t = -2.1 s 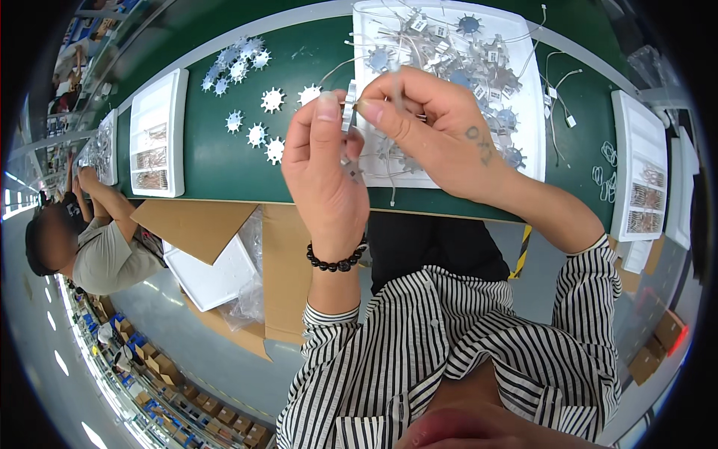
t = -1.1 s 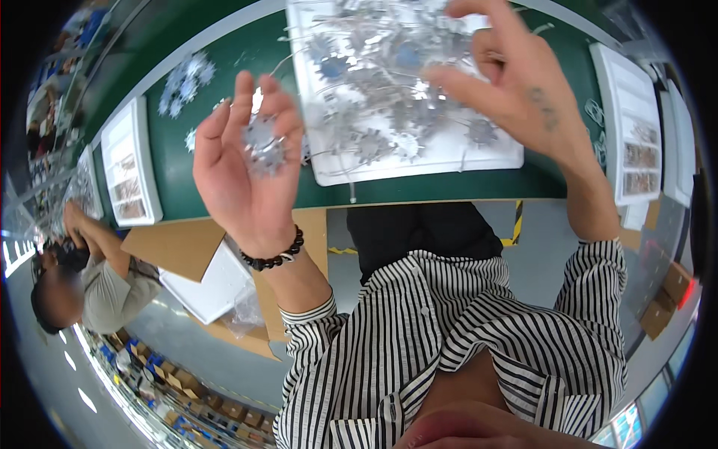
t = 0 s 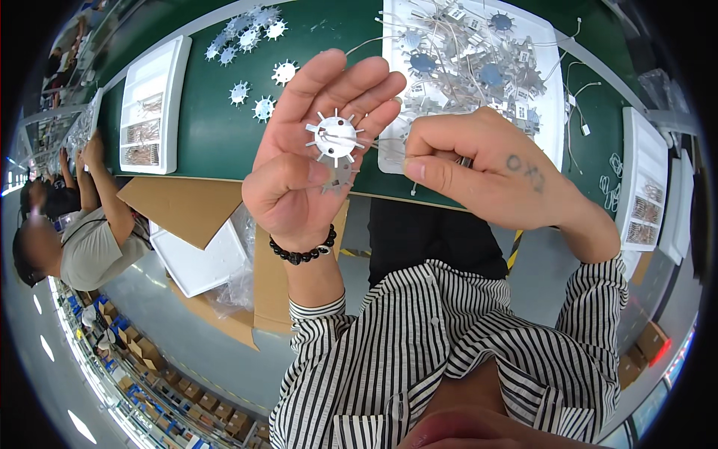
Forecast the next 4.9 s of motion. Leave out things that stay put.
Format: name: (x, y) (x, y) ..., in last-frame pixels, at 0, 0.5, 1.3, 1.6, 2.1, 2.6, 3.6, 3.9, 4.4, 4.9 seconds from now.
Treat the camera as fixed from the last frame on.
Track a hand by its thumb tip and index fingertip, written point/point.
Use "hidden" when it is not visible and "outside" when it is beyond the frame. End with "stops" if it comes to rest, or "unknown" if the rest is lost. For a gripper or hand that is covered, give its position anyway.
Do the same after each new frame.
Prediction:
toothed metal disc with wired socket: (335, 137) (347, 142) (360, 145) (362, 153) (353, 155) (370, 154) (500, 134) (513, 118) (515, 116) hidden
toothed silver metal disc: (335, 177) (340, 182) hidden hidden (349, 184) hidden hidden (418, 136) (461, 123) (311, 135)
left hand: (313, 181)/(335, 46) (336, 180)/(366, 55) (356, 178)/(387, 68) (354, 187)/(386, 65) (304, 88)/(370, 67) (290, 93)/(368, 59) (382, 85)/(391, 95) (422, 60)/(425, 76) (466, 52)/(462, 69) (294, 66)/(302, 47)
right hand: (415, 168)/(437, 175) (431, 152)/(456, 152) (452, 124)/(437, 103) (449, 131)/(449, 120) (410, 168)/(395, 128) (380, 187)/(385, 136) (488, 155)/(508, 106) (499, 141)/(523, 96) (502, 140)/(508, 94) (577, 98)/(586, 85)

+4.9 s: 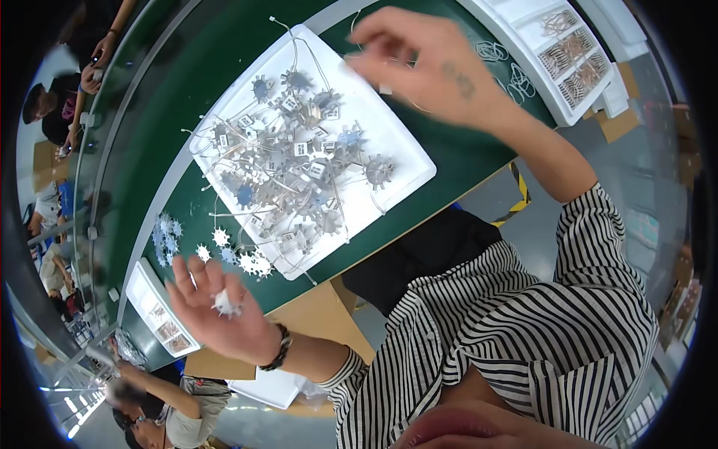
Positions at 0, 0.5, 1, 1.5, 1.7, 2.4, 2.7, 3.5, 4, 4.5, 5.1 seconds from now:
toothed silver metal disc: (228, 303) (285, 332) (336, 352) (267, 342) (234, 292) (235, 193) (238, 198) (243, 196) (284, 162) (237, 137) (241, 166)
white socket with thin wires: hidden hidden hidden (424, 41) (398, 67) hidden hidden (364, 182) hidden hidden hidden
white socket with thin wires: hidden hidden hidden (418, 50) (390, 72) hidden hidden hidden hidden hidden hidden
left hand: (186, 284)/(184, 261) (258, 333)/(259, 307) (334, 347)/(322, 332) (264, 341)/(258, 325) (226, 299)/(220, 279) (238, 210)/(217, 188) (241, 216)/(218, 193) (253, 201)/(229, 188) (265, 190)/(238, 161) (200, 194)/(185, 173) (307, 182)/(237, 158)
right hand: (354, 79)/(360, 45) (354, 69)/(372, 55) (389, 42)/(399, 35) outside (343, 19)/(334, 24) (292, 210)/(304, 206) (296, 209)/(311, 215) (295, 150)/(309, 168) (319, 130)/(323, 135) (268, 138)/(248, 113) (235, 60)/(229, 65)

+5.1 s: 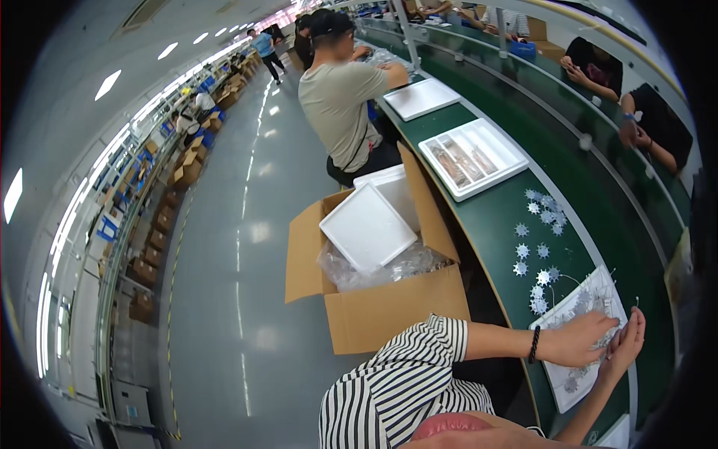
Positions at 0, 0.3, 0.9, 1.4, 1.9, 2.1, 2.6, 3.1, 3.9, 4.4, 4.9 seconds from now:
white foam tray filled with wired metal discs: (581, 337) (581, 337) (581, 337) (581, 337) (583, 334) (609, 319) (621, 237) (608, 220) stops
empty white foam tray: (368, 228) (368, 228) (368, 228) (368, 228) (368, 228) (368, 228) (368, 228) (368, 228) (378, 230) (375, 178) (600, 341)
toothed silver metal disc: (612, 326) (606, 324) (596, 321) hidden hidden hidden hidden hidden hidden hidden hidden
white socket with thin wires: hidden hidden hidden hidden (549, 428) (574, 411) (608, 321) (629, 364) (620, 392) (618, 391) (618, 403)
left hand: (594, 350)/(612, 321) (592, 369)/(592, 365) (596, 319)/(596, 328) (567, 313)/(569, 310) (527, 351)/(533, 323) (559, 344)/(564, 310) (601, 260)/(595, 235) (401, 270)/(399, 266) (406, 260)/(403, 254) (395, 226)/(387, 227) (569, 370)/(575, 371)
right hand: (636, 316)/(634, 308) (641, 320)/(640, 308) (610, 326)/(606, 325) (604, 345)/(603, 344) (578, 402)/(578, 395) (608, 379)/(607, 371) (632, 286)/(629, 281) (645, 322)/(641, 316) (622, 391)/(622, 389) (615, 396)/(617, 393) (619, 403)/(622, 399)

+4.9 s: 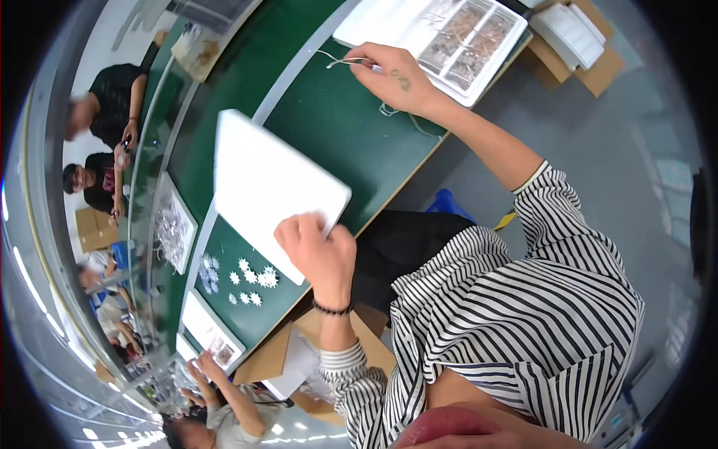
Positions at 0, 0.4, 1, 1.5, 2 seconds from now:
empty white foam tray: (277, 191) (290, 184) stops
white socket with thin wires: (359, 63) (340, 79) (335, 97) stops
white socket with thin wires: (346, 62) (330, 80) (337, 130) stops
left hand: (326, 231)/(322, 225) (339, 215)/(334, 208) (345, 215)/(338, 205) (343, 225)/(336, 212) (385, 270)/(384, 265)
right hand: (356, 67)/(351, 58) (341, 83)/(338, 78) (357, 98)/(359, 81) (392, 127)/(396, 122) (349, 218)/(345, 212)

